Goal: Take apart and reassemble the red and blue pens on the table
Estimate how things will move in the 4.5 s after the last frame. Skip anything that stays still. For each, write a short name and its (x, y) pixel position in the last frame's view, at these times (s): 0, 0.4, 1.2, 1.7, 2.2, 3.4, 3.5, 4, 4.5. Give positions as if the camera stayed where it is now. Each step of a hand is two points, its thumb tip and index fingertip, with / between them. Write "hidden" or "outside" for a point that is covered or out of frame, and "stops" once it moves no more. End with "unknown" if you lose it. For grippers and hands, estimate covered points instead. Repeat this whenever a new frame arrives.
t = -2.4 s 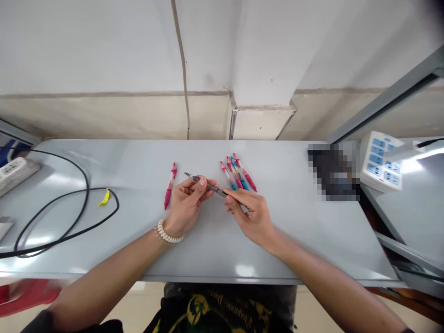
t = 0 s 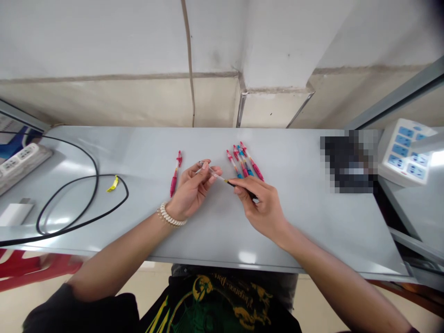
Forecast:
black and clear pen: (226, 181) (222, 180) (222, 177) (221, 178) (213, 177) (195, 164) stops
red pen with blue grip: (234, 166) (234, 166) (234, 166) (234, 166) (234, 166) (234, 173) (231, 179) (210, 179) (236, 177)
left hand: (212, 161)/(209, 163) (220, 170)/(210, 169) (216, 168)/(207, 170) (216, 168)/(206, 169) (211, 170)/(205, 165) (217, 177)/(221, 165) (223, 186)/(229, 176) (226, 186)/(215, 181) (222, 178)/(222, 178)
right hand: (238, 187)/(226, 183) (238, 190)/(224, 184) (238, 184)/(236, 180) (238, 188)/(234, 186) (229, 190)/(226, 201) (244, 180)/(239, 176) (242, 182)/(238, 179) (227, 192)/(221, 190) (250, 172)/(248, 172)

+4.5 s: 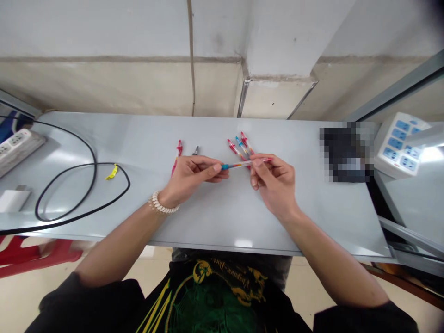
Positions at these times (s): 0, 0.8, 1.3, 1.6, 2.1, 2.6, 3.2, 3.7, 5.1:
red pen with blue grip: (237, 165) (218, 165) (220, 165) (221, 167) (224, 165) (226, 165) (222, 167) (220, 165) hidden
red and clear pen: (239, 153) (239, 153) (239, 153) (239, 153) (239, 153) (239, 153) (239, 153) (239, 153) (228, 165)
left hand: (223, 166)/(224, 166) (218, 160)/(220, 156) (219, 160)/(207, 157) (220, 160)/(208, 158) (215, 154)/(204, 157) (213, 150)/(205, 153) (222, 160)/(209, 159) (218, 158)/(206, 157) (219, 160)/(217, 151)
right hand: (252, 159)/(250, 161) (235, 173)/(227, 177) (232, 176)/(232, 168) (234, 174)/(233, 167) (240, 171)/(231, 169) (239, 171)/(232, 169) (233, 174)/(233, 162) (236, 174)/(241, 163) (239, 171)/(238, 172)

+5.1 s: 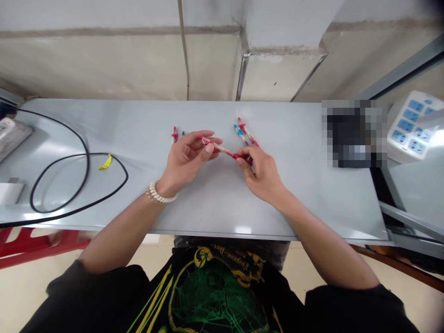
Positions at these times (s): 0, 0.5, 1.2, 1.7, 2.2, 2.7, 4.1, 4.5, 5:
red and clear pen: (225, 151) (216, 152) (219, 150) (225, 148) (225, 152) (222, 153) (219, 150) (220, 152) (222, 167)
left hand: (215, 146)/(214, 137) (208, 138)/(205, 144) (209, 138)/(205, 143) (197, 128)/(198, 139) (197, 128)/(200, 140) (207, 136)/(203, 141) (207, 136)/(204, 142) (207, 136)/(204, 142) (218, 145)/(214, 143)
right hand: (238, 158)/(237, 160) (233, 164)/(226, 157) (234, 161)/(230, 162) (245, 154)/(234, 153) (242, 158)/(232, 157) (238, 161)/(231, 161) (235, 162)/(238, 161) (235, 162)/(234, 161) (236, 160)/(235, 170)

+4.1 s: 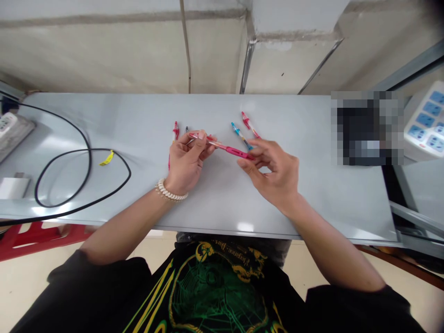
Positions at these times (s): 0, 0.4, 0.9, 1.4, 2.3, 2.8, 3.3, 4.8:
red and clear pen: (221, 146) (223, 149) (225, 164) (213, 168) (216, 172) stops
blue and clear pen: (243, 138) (243, 138) (243, 138) (240, 145) (227, 152) (247, 151) (248, 163) (232, 151)
left hand: (209, 131)/(206, 138) (209, 131)/(206, 138) (221, 141)/(217, 139) (217, 153)/(217, 147) (217, 138)/(215, 139) (232, 155)/(229, 155) (239, 173)/(234, 166) (216, 141)/(209, 140)
right hand: (238, 159)/(241, 158) (238, 159)/(237, 158) (240, 157)/(238, 167) (254, 152)/(240, 147) (233, 158)/(230, 157) (251, 144)/(248, 149) (247, 150)/(244, 148) (241, 160)/(231, 156)

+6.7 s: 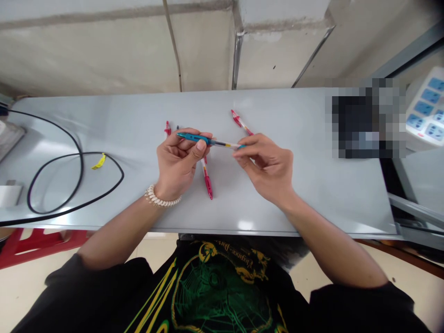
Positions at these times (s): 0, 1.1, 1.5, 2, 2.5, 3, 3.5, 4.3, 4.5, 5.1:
blue and clear pen: (219, 143) (219, 146) (219, 147) (219, 148) (219, 148) (220, 149) (220, 150) stops
left hand: (210, 143)/(198, 135) (209, 145)/(200, 136) (209, 145)/(200, 137) (208, 145)/(201, 137) (210, 145)/(202, 137) (210, 145)/(203, 137) (211, 145)/(205, 138) stops
right hand: (234, 152)/(231, 152) (230, 157)/(229, 151) (232, 154)/(228, 149) (229, 157)/(230, 149) (228, 156)/(228, 153) (228, 156)/(230, 155) (229, 158)/(230, 157) (228, 158)/(229, 160) stops

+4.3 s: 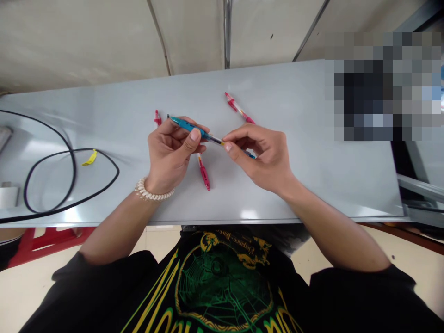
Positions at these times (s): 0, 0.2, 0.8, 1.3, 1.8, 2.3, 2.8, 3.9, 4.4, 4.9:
right hand: (220, 145)/(222, 148) (221, 145)/(222, 148) (221, 144)/(223, 149) (223, 141)/(224, 150) (224, 142)/(226, 151) (225, 139)/(227, 151) (225, 141)/(226, 151) (223, 146)/(223, 134) (232, 139)/(222, 133) (230, 142)/(222, 139)

